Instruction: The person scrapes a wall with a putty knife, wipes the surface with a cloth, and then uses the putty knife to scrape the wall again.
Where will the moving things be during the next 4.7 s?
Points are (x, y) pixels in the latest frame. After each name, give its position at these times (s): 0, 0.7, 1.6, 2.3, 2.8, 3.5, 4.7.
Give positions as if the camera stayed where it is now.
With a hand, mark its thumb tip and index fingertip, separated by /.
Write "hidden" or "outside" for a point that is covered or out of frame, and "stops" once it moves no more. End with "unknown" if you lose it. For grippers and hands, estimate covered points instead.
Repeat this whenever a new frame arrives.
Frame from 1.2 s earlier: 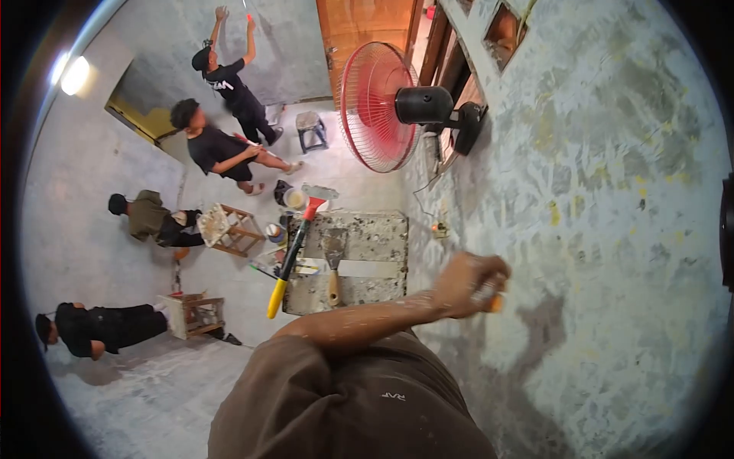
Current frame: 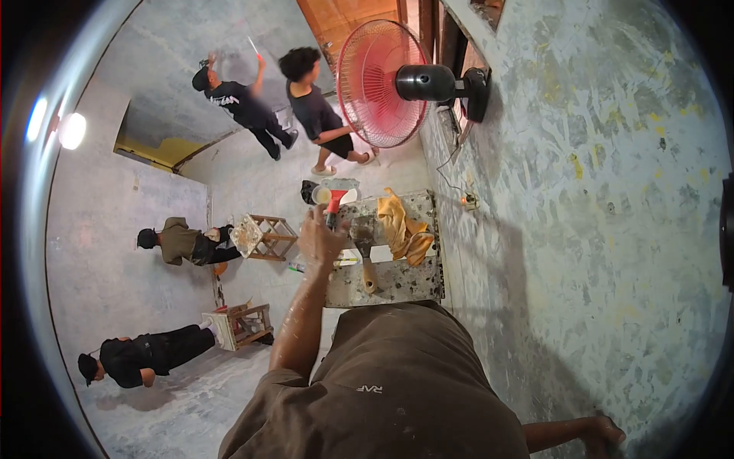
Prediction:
long scraper with red, black and yellow handle: (329, 225) (461, 185) (475, 316) (720, 284) hidden hidden hidden
left hand: (348, 226)/(329, 211) (476, 178)/(467, 170) (501, 288)/(516, 259) (450, 155)/(440, 147) (498, 190)/(492, 178) (515, 176)/(507, 165) (506, 162)/(500, 150)
right hand: (624, 437)/(622, 458) (494, 282)/(519, 247) (467, 338)/(475, 328) unknown

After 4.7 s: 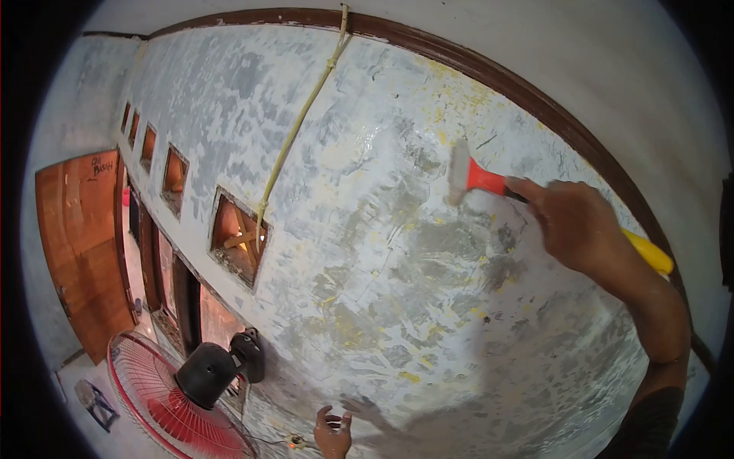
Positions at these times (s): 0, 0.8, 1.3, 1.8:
long scraper with red, black and yellow handle: (539, 202) (530, 172) (510, 183) (492, 192)
right hand: (545, 206)/(524, 184) (532, 183)/(512, 163) unknown

